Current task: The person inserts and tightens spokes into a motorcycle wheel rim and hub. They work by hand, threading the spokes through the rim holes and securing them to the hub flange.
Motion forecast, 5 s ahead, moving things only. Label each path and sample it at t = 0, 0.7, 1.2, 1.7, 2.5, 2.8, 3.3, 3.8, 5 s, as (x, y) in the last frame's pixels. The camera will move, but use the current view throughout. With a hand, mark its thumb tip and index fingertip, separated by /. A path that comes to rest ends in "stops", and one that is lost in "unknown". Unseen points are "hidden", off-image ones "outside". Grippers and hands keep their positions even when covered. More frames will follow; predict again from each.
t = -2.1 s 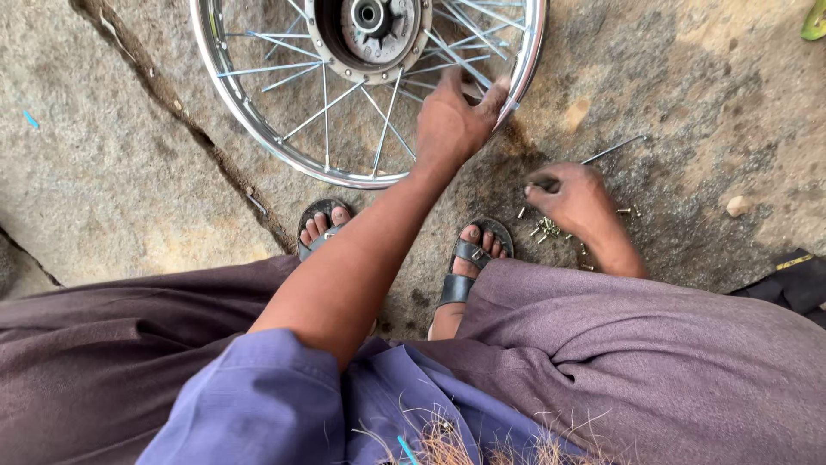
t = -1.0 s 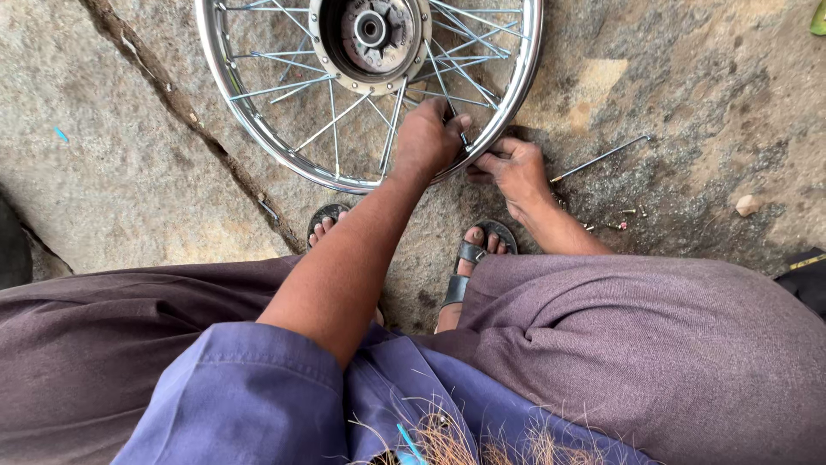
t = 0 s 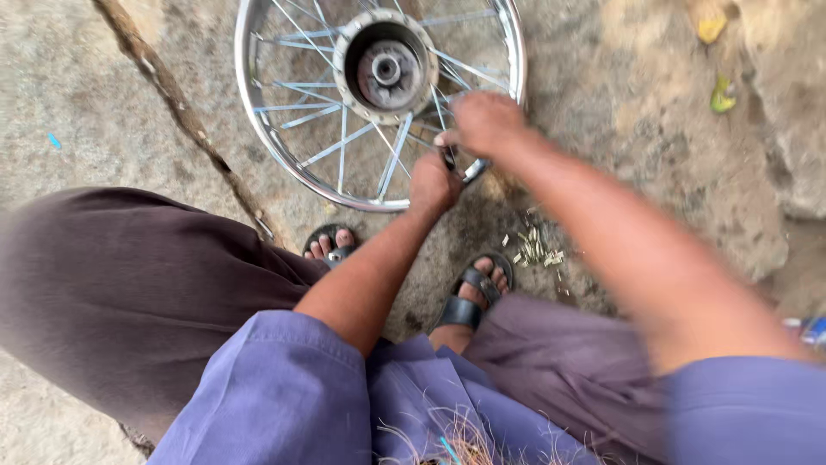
chrome spoked motorcycle wheel: (385, 70) (389, 64) (387, 63) (387, 65) (402, 59) (400, 57) (398, 77) (409, 74) (429, 70)
left hand: (463, 171)/(454, 151) (462, 170)/(454, 150) (462, 163)/(458, 144) (464, 165)/(452, 150) (451, 188)/(455, 180) (397, 201)/(404, 194) (462, 172)/(458, 139) (483, 221)/(473, 197) (492, 145)/(480, 141)
right hand: (445, 145)/(468, 123) (437, 135)/(452, 125) (435, 133)/(450, 121) (433, 131)/(451, 121) (503, 85)/(502, 63) (502, 110)/(509, 95) (480, 113)/(481, 107) (436, 157)/(443, 150) (490, 88)/(483, 91)

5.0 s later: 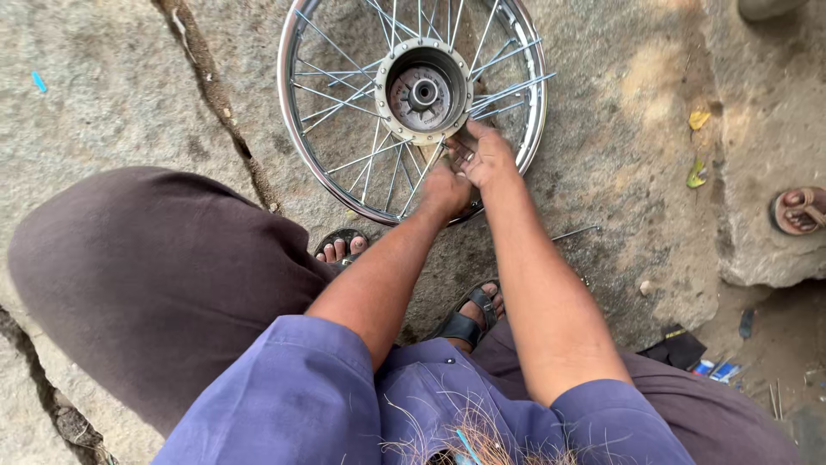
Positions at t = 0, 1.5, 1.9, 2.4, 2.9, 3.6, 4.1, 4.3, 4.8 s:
chrome spoked motorcycle wheel: (421, 93) (414, 104) (411, 104) (407, 106) (408, 104) stops
left hand: (466, 176)/(453, 170) (482, 172)/(484, 176) (479, 170)/(482, 178) (480, 167)/(485, 178) (481, 167)/(486, 178) (495, 182)/(490, 176) (484, 191)/(489, 178) (489, 188)/(491, 172) (493, 185)/(493, 177)
right hand: (471, 125)/(464, 125) (555, 240)/(559, 238) (528, 263)/(534, 262) (508, 192)/(511, 191) (505, 195)/(507, 189) (522, 181)/(509, 183) (520, 183)/(507, 184) (519, 184)/(506, 184) (521, 234)/(524, 235)

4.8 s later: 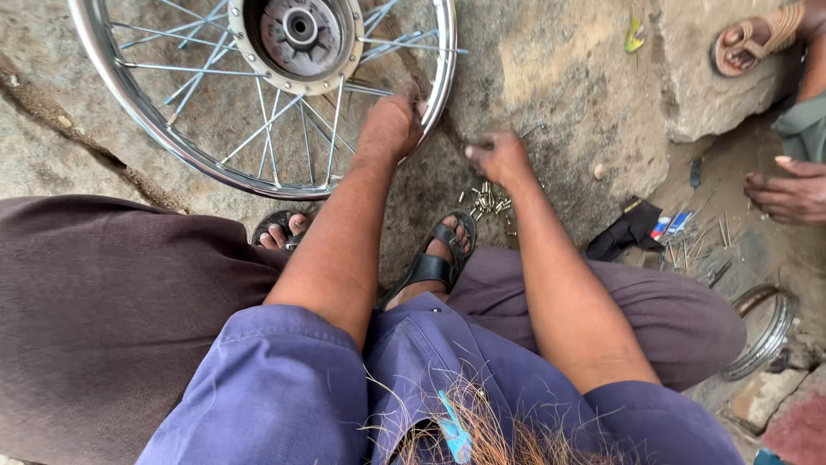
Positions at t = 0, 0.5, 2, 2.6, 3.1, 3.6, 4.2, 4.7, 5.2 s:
chrome spoked motorcycle wheel: (290, 28) (287, 18) (304, 3) (295, 11) (292, 6) (285, 2) (280, 1) outside (274, 6)
left hand: (418, 107)/(416, 96) (418, 97)/(417, 90) (409, 100)/(387, 89) (405, 114)/(389, 112) (405, 113)/(387, 113) (398, 125)/(378, 115) (393, 123)/(370, 105) (393, 120)/(374, 102) (391, 127)/(373, 105)
right hand: (466, 149)/(471, 149) (470, 191)/(468, 192) (428, 158)/(435, 154) (414, 142)/(410, 135) (421, 140)/(415, 128) (370, 91)/(393, 86) (373, 88)/(393, 85) (370, 88)/(393, 86) (365, 97)/(395, 87)

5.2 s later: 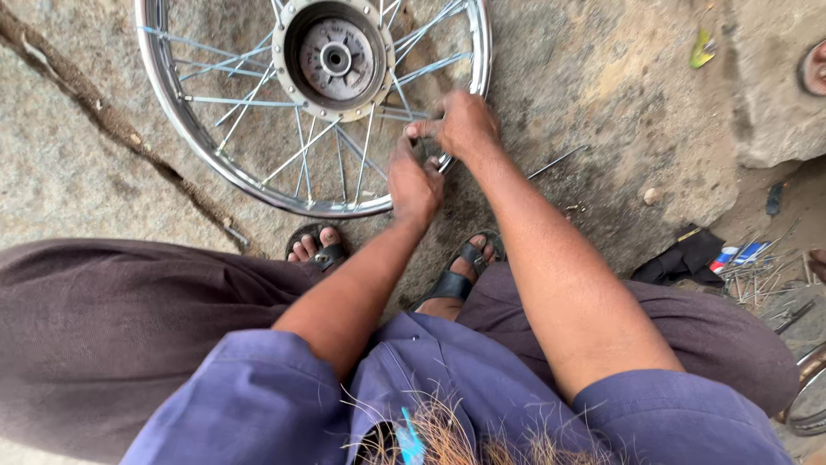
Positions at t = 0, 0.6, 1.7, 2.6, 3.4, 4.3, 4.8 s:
chrome spoked motorcycle wheel: (330, 59) (336, 62) (346, 84) (301, 68) (327, 55) (306, 66) (312, 62)
left hand: (433, 160)/(417, 141) (435, 165)/(417, 142) (308, 41)/(267, 6) (396, 159)/(390, 132) (347, 195)/(393, 170) (278, 61)/(231, 63) (264, 33)/(218, 28)
right hand: (409, 134)/(439, 123) (413, 141)/(440, 124) (377, 105)/(408, 62) (428, 64)/(458, 25) (420, 133)/(465, 112) (424, 147)/(457, 126) (405, 166)/(415, 163)

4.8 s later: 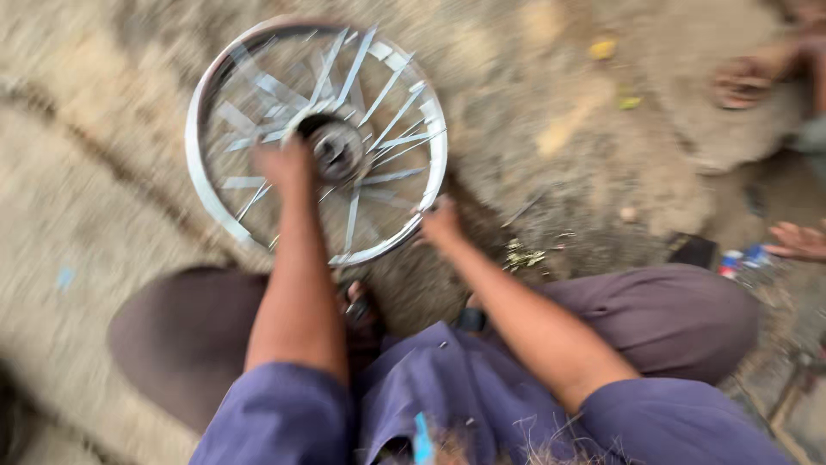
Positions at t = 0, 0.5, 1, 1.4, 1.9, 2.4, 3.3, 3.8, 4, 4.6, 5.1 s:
left hand: (285, 131)/(251, 134) (393, 173)/(393, 184) (388, 205)/(386, 204) (383, 207)/(378, 202) (386, 200)/(383, 199) (385, 165)/(371, 158) (386, 165)/(368, 164) (381, 163)/(386, 165) (371, 163)/(374, 164) (368, 166)/(370, 172) (402, 167)/(405, 173)
right hand: (412, 213)/(421, 209) (416, 186)/(416, 199) (418, 186)/(420, 197) (415, 188)/(425, 200) (416, 187)/(426, 200) (418, 186)/(423, 197) (386, 138)/(383, 110) (499, 155)/(500, 166) (514, 170)/(521, 175) (515, 235)/(522, 223) (444, 187)/(444, 182)

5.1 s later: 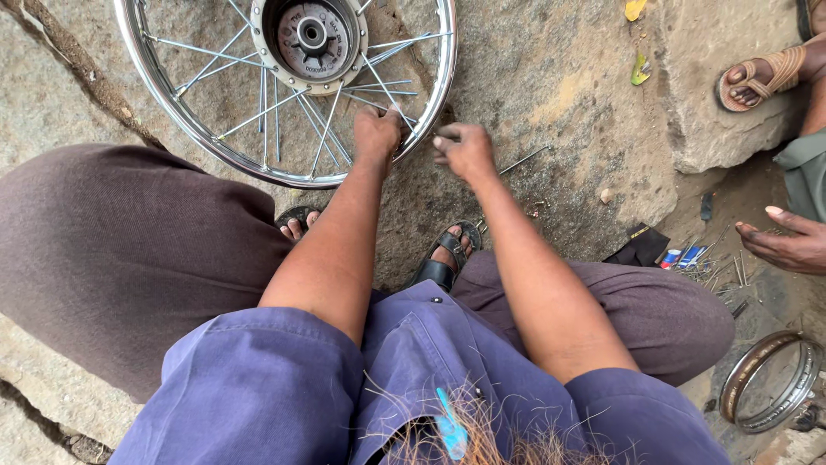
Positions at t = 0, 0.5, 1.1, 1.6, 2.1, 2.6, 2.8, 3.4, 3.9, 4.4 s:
chrome spoked motorcycle wheel: (305, 35) (306, 37) (318, 31) (295, 13) (289, 21) (295, 25) (293, 23) (305, 16) (310, 22) (315, 28)
left hand: (397, 107)/(398, 116) (397, 109)/(397, 118) (416, 132)/(409, 113) (390, 115)/(381, 99) (388, 121)/(378, 111) (389, 124)/(381, 114) (388, 125)/(377, 115) (392, 125)/(391, 115) (410, 119)/(404, 117) (394, 131)/(374, 146)
right hand: (436, 144)/(435, 139) (421, 134)/(422, 127) (442, 120)/(438, 119) (413, 112)/(411, 110) (418, 127)/(416, 142) (452, 219)/(452, 212) (458, 217)/(455, 210) (464, 220)/(466, 212) (473, 213)/(471, 210) (480, 209)/(490, 204)

